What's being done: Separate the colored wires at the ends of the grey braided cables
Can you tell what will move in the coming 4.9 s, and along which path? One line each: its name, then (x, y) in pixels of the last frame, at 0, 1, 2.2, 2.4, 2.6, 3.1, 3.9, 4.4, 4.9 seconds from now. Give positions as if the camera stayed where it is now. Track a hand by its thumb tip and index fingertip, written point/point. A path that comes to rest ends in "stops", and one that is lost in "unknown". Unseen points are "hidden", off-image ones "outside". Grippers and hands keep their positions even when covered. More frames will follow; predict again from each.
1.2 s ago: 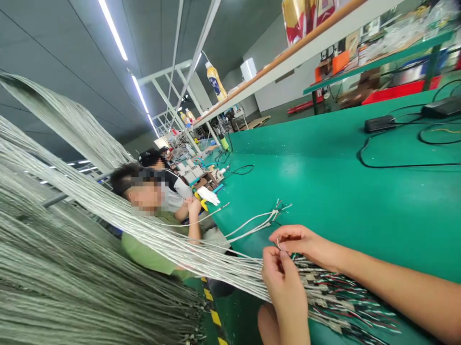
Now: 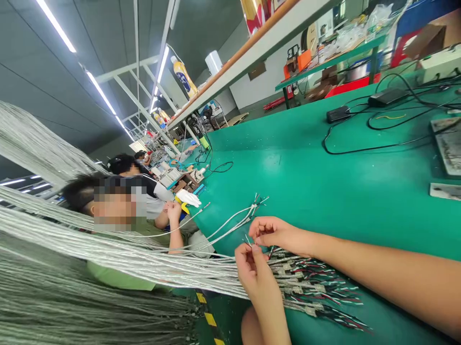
left hand: (254, 246)/(256, 250) (256, 244)/(257, 243) (263, 244)/(255, 238) (260, 245)/(253, 240) (257, 247)/(250, 241) (257, 248)/(246, 241) (262, 245)/(255, 239) (261, 246)/(258, 248) (261, 247)/(258, 245)
right hand: (257, 245)/(256, 240) (255, 239)/(260, 243) (256, 234)/(256, 234) (256, 234)/(255, 233) (257, 236)/(255, 232) (261, 235)/(260, 233) (257, 234)/(256, 237) (258, 243)/(259, 241) (257, 242)/(258, 243)

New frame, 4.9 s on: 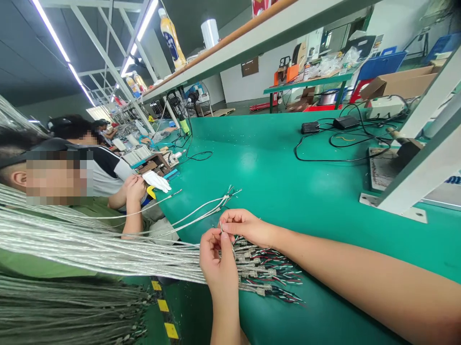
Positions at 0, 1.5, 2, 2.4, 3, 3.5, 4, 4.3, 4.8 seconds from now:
left hand: (225, 232)/(222, 231) (224, 237)/(224, 239) (224, 235)/(228, 239) (223, 234)/(222, 246) (223, 231)/(233, 242) (223, 232)/(232, 243) (225, 232)/(231, 232) (225, 232)/(229, 226) (226, 234)/(233, 230)
right hand: (221, 227)/(223, 228) (222, 233)/(223, 232) (219, 223)/(223, 229) (223, 227)/(222, 238) (222, 223)/(215, 223) (222, 224)/(214, 225) (218, 228)/(232, 227) (216, 222)/(230, 227) (215, 214)/(231, 219)

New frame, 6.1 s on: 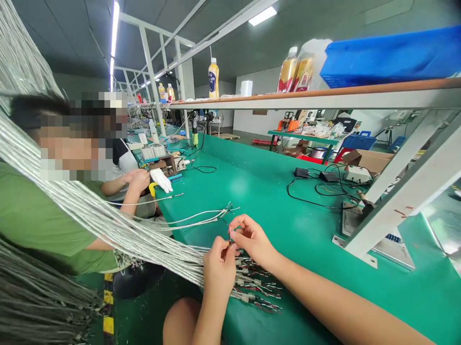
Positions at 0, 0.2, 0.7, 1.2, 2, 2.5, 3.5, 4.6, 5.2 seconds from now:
right hand: (230, 234)/(232, 228) (231, 231)/(233, 228) (231, 232)/(235, 233) (242, 227)/(232, 227) (242, 228)/(229, 227) (238, 234)/(235, 239) (243, 222)/(237, 218) (243, 248)/(233, 239) (254, 212)/(252, 203)

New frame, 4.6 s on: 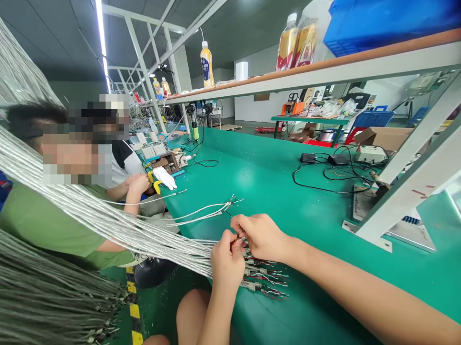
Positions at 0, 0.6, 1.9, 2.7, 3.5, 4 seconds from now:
grey braided cable with colored wire ends: (236, 239) (232, 237) (234, 238) (226, 233) (234, 235) (235, 236)
left hand: (237, 238)/(240, 244) (233, 237)/(235, 243) (234, 238)/(236, 245) (230, 231)/(228, 234) (236, 237)/(236, 240) (236, 238)/(236, 241)
right hand: (247, 240)/(236, 232) (256, 204)/(253, 195) (244, 238)/(229, 226) (251, 203)/(251, 194) (237, 213)/(230, 221) (240, 219)/(244, 224)

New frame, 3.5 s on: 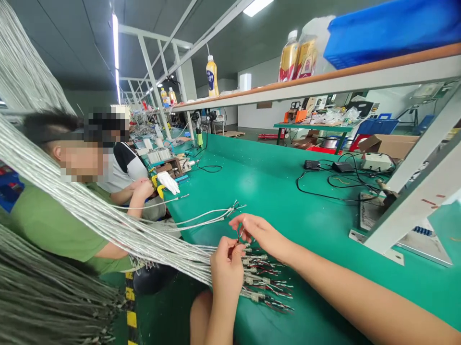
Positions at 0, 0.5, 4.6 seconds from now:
right hand: (240, 219)/(233, 228) (244, 225)/(248, 231) unknown

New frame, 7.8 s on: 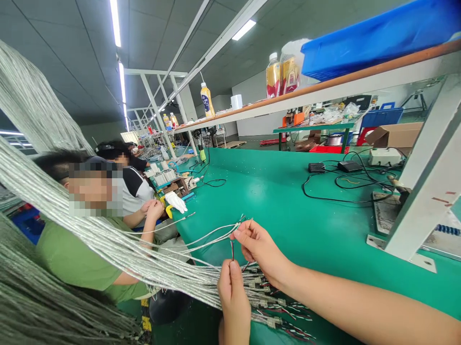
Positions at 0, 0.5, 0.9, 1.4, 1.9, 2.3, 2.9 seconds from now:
grey braided cable with colored wire ends: (233, 257) (235, 261) (220, 264) (205, 267) (226, 240) (245, 223) (245, 223)
right hand: (235, 231)/(241, 235) (236, 256)/(240, 246) (249, 206)/(261, 207) (244, 271)/(238, 266) (230, 277)/(229, 265) (232, 281)/(236, 267) (243, 273)/(239, 259)

